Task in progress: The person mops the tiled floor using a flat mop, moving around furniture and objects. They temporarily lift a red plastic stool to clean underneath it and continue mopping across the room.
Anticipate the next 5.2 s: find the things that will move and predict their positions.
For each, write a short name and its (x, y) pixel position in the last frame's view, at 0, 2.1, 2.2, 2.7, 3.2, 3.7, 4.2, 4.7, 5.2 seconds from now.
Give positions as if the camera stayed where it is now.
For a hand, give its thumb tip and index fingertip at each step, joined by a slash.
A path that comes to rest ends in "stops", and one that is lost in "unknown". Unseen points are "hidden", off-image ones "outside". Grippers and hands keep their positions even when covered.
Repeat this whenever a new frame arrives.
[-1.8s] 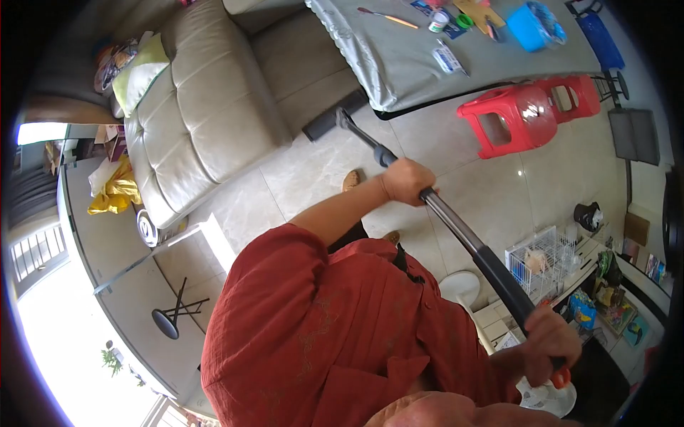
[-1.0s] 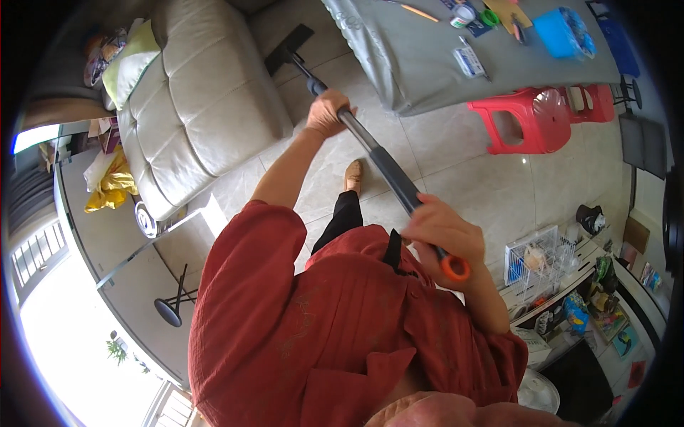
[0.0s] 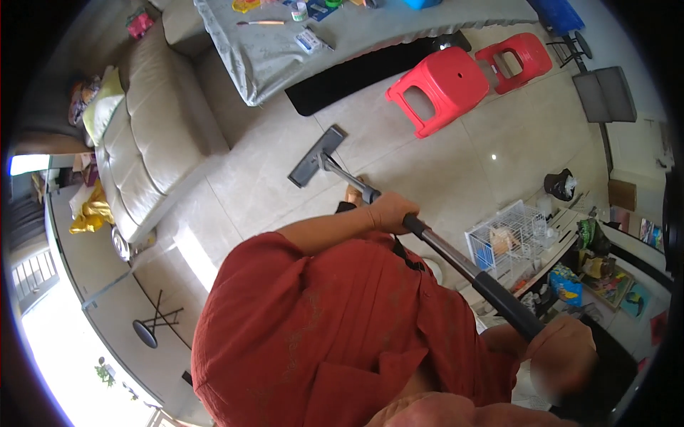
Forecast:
flat mop with grey handle: (415, 224) (347, 164) (382, 164) (515, 168) (340, 192) (332, 184) (334, 238) (499, 188) (500, 170)
left hand: (417, 228)/(409, 218) (336, 150)/(332, 151) (365, 148)/(359, 152) (486, 161)/(477, 166) (319, 167)/(315, 163) (332, 154)/(329, 166) (322, 195)/(325, 210) (455, 159)/(457, 170) (471, 149)/(460, 156)
right hand: (547, 385)/(544, 386) (501, 156)/(478, 155) (546, 149)/(528, 148) (639, 121)/(633, 123) (516, 130)/(502, 134) (457, 138)/(447, 141) (452, 194)/(440, 201) (603, 135)/(605, 145) (601, 96)/(593, 92)

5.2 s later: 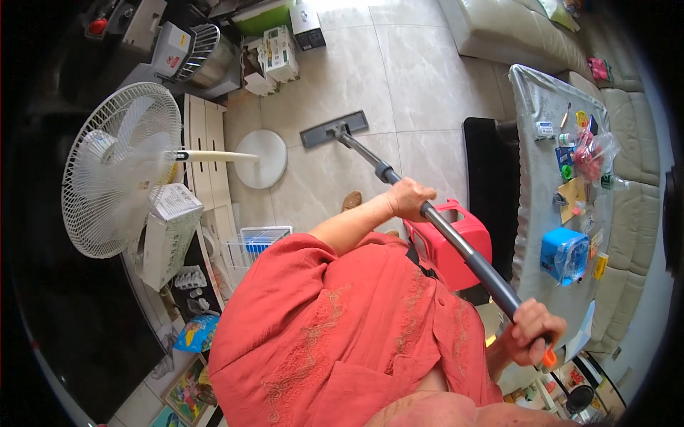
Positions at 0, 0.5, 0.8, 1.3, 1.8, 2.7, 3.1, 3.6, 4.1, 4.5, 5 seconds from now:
flat mop with grey handle: (429, 210) (351, 131) (425, 210) (461, 145) (458, 217) (473, 315) (444, 342) (431, 232) (427, 295) (340, 192) (423, 348)
left hand: (430, 213)/(426, 198) (359, 135)/(356, 130) (426, 210)/(427, 202) (457, 156)/(463, 149) (458, 224)/(452, 215) (465, 302)/(461, 293) (433, 321)/(433, 315) (439, 213)/(433, 207) (430, 291)/(429, 282) (359, 168)/(357, 167) (430, 316)/(425, 313)
right hand: (536, 339)/(545, 320) (441, 202)/(429, 174) (514, 346)/(511, 332) (520, 267)/(529, 243) (522, 399)/(534, 378) outside/(506, 414) outside (486, 361)/(491, 343) outside (390, 296)/(380, 293) outside

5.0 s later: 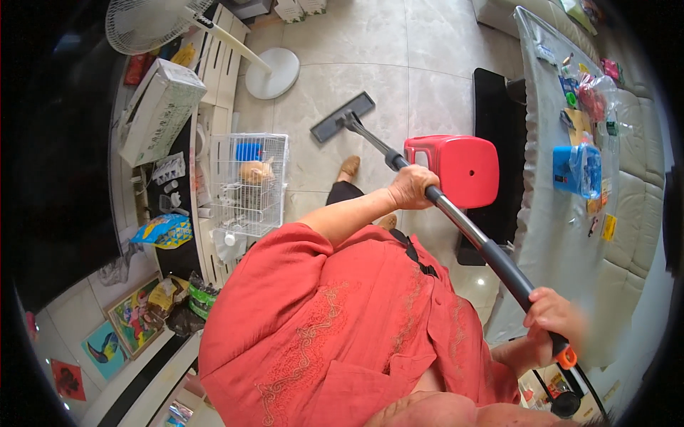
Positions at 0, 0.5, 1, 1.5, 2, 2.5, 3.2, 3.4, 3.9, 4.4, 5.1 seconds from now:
flat mop with grey handle: (434, 194) (380, 162) (420, 210) (441, 183) (403, 281) (411, 266) (487, 88) (484, 30) outside outside (481, 51)
left hand: (436, 193)/(430, 187) (378, 164)/(375, 159) (422, 212)/(415, 208) (430, 192)/(437, 186) (395, 253)/(397, 249) (402, 252)/(404, 246) (466, 105)/(474, 102) (464, 52)/(474, 49) outside outside (463, 83)/(458, 73)
right hand: (535, 323)/(538, 321) (484, 284)/(483, 280) (501, 380)/(497, 378) (469, 344)/(477, 338) (423, 413)/(433, 404) (439, 418)/(443, 411) (572, 243)/(577, 224) (582, 120)/(581, 98) outside outside (550, 96)/(549, 78)

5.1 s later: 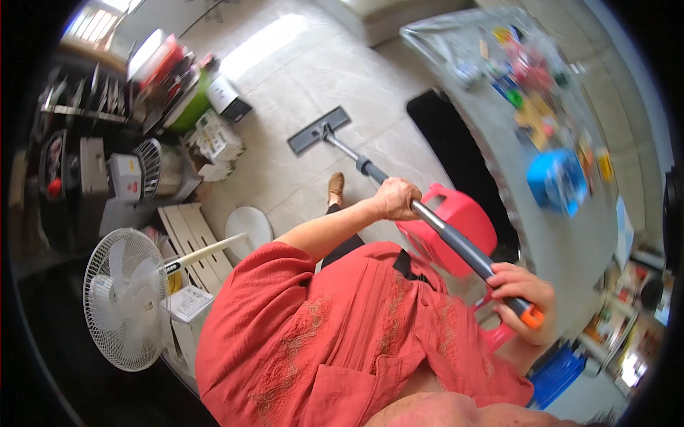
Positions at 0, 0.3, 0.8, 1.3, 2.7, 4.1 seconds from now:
flat mop with grey handle: (419, 207) (470, 305) (472, 299) (473, 291) (467, 262) (453, 222)
red plastic stool: (449, 230) (449, 230) (450, 233) (449, 234) (410, 158) (310, 108)
left hand: (417, 214)/(406, 205) (471, 293)/(467, 287) (446, 250)/(460, 238) (446, 251)/(468, 247) (416, 178)/(417, 135) (292, 80)/(271, 89)
right hand: (501, 310)/(498, 295) (512, 404)/(520, 387) (489, 348)/(490, 331) (497, 346)/(500, 328) (505, 328)/(497, 315) (535, 276)/(539, 271)

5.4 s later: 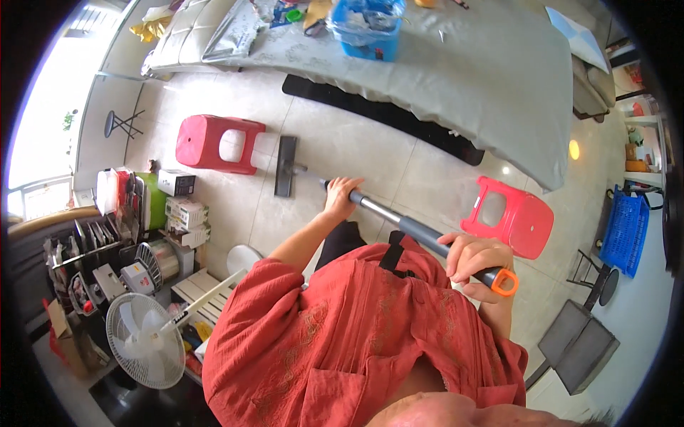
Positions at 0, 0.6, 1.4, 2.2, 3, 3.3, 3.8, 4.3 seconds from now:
flat mop with grey handle: (358, 197) (488, 274) (472, 233) (428, 155) (542, 309) (525, 244) (511, 239) (444, 182)
left hand: (354, 193)/(362, 180) (479, 270)/(484, 268) (438, 210)/(454, 195) (417, 150)/(422, 144) (525, 295)/(524, 290) (502, 227)/(506, 226) (494, 229)/(494, 226) (427, 171)/(426, 167)
right hand: (462, 290)/(460, 280) (576, 396)/(569, 395) (573, 348)/(575, 346) (500, 252)/(501, 247) (560, 406)/(557, 403) (542, 343)/(545, 341) (568, 335)/(566, 338) (533, 277)/(534, 270)

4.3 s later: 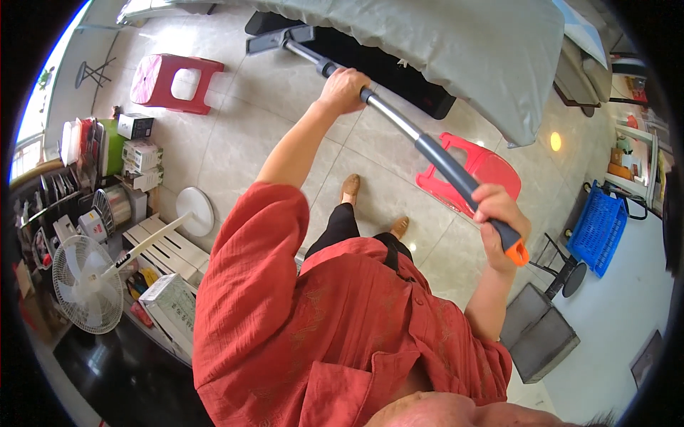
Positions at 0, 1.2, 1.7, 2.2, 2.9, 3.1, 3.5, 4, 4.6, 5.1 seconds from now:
flat mop with grey handle: (368, 96) (516, 281) (370, 159) (396, 230) (468, 275) (517, 298) (496, 314) (396, 310) (350, 296) (359, 278)
left hand: (363, 97)/(363, 93) (508, 271)/(504, 267) (369, 146)/(367, 144) (402, 197)/(396, 200) (450, 235)/(445, 230) (508, 268)/(513, 258) (485, 275)/(495, 267) (383, 250)/(370, 250) (343, 242)/(337, 246) (352, 237)/(348, 241)
right hand: (476, 221)/(478, 212) (576, 378)/(573, 375) (485, 234)/(485, 232) (547, 355)/(548, 349) (562, 330)/(560, 333) (598, 346)/(597, 347) (572, 388)/(572, 379) (505, 374)/(507, 360) (435, 364)/(440, 367) (447, 340)/(453, 342)

